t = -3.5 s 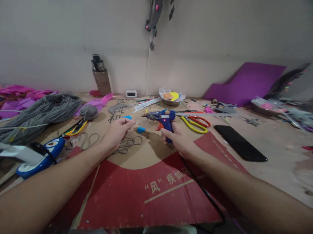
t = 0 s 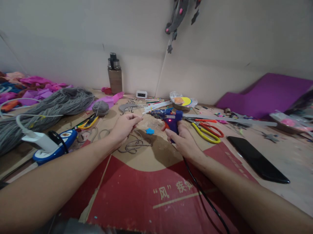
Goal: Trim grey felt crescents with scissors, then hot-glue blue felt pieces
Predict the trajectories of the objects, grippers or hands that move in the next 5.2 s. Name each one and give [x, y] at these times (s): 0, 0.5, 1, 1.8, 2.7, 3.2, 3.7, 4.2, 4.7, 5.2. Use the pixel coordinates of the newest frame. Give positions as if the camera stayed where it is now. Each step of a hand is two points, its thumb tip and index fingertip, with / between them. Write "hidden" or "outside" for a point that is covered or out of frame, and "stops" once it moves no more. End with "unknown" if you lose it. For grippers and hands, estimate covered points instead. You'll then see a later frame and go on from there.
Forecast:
blue hot glue gun: [170, 118] [171, 123] [171, 125] [179, 124] stops
small blue felt star: [150, 131] [150, 131] [150, 131] [150, 131] [153, 132] [160, 127] [157, 124] [159, 127] [161, 126] [150, 118]
grey yarn strand: [133, 145] [133, 145] [133, 145] [133, 145] [133, 145] [133, 145] [133, 145] [143, 144] [152, 142] [141, 143]
left hand: [144, 118]/[140, 121] [145, 117]/[142, 121] [147, 120]/[143, 123] [149, 120]/[146, 124] [149, 120]/[145, 124] [160, 129]/[156, 133] [157, 124]/[155, 128] [160, 127]/[160, 130] [161, 127]/[161, 130] [152, 123]/[147, 120]
right hand: [166, 128]/[166, 124] [168, 128]/[170, 128] [175, 124]/[176, 126] [161, 133]/[157, 132] [157, 131]/[156, 136] [163, 125]/[162, 130] [164, 124]/[163, 124] [160, 125]/[158, 124] [164, 122]/[163, 127] [170, 120]/[172, 125]

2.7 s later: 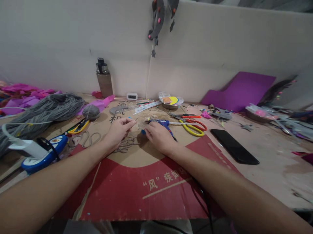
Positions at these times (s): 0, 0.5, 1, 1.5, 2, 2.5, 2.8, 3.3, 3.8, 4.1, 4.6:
small blue felt star: [143, 131] [148, 126] [145, 123] [147, 126] [149, 125] [138, 119] [139, 124] [142, 128] [142, 130] stops
grey yarn strand: [126, 144] [126, 144] [126, 144] [135, 143] [143, 141] [133, 143] [133, 144] [132, 146] [131, 148] stops
left hand: [137, 121]/[135, 125] [147, 128]/[144, 132] [144, 124]/[144, 127] [147, 126]/[148, 129] [148, 126]/[150, 129] [140, 123]/[135, 121] [143, 127]/[139, 125] [146, 130]/[142, 129] [146, 130]/[142, 130] [149, 131]/[143, 132] [148, 131]/[144, 132]
right hand: [146, 130]/[146, 135] [151, 124]/[150, 130] [151, 123]/[151, 123] [147, 124]/[146, 124] [150, 121]/[151, 126] [155, 119]/[158, 123] [153, 122]/[156, 125] [151, 125]/[152, 124] [149, 126]/[151, 128] stops

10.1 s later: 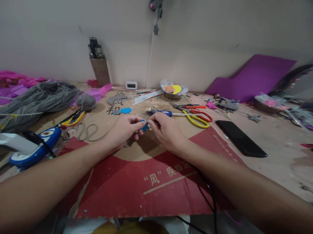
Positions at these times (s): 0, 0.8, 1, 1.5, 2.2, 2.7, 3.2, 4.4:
left hand: [147, 122]/[145, 126] [147, 122]/[144, 127] [148, 122]/[145, 127] [147, 124]/[145, 128] [145, 124]/[145, 127] [147, 126]/[146, 128] [146, 128]/[146, 129] [141, 122]/[141, 123]

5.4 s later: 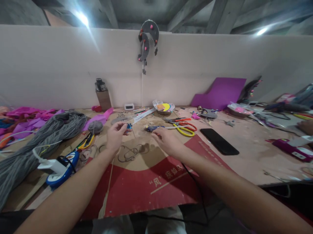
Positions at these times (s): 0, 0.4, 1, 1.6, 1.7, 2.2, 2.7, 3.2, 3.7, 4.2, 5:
blue hot glue gun: [156, 129] [158, 130] [159, 123] [157, 125] [158, 125] [156, 127] stops
small blue felt star: [129, 126] [129, 128] [130, 127] [131, 128] [132, 128] [134, 128] stops
left hand: [128, 124]/[126, 124] [129, 125]/[128, 127] [129, 126]/[127, 128] [131, 126]/[130, 127] [131, 126]/[130, 127] [133, 126]/[131, 128] stops
right hand: [152, 135]/[152, 138] [160, 136]/[163, 136] [159, 132]/[160, 128] [155, 133]/[153, 130] [154, 133]/[153, 130] [153, 136]/[151, 133] [152, 137]/[150, 134] stops

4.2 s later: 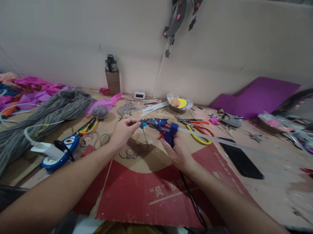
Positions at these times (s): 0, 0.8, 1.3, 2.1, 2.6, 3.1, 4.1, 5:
blue hot glue gun: [167, 128] [167, 128] [167, 128] [167, 128] [167, 128] [167, 128] [168, 128] [173, 125]
right hand: [162, 138]/[161, 136] [162, 138]/[161, 136] [162, 138]/[160, 136] [162, 138]/[161, 136] [162, 139]/[162, 136] [163, 138]/[162, 136] [162, 138]/[162, 134] [172, 129]/[177, 133]

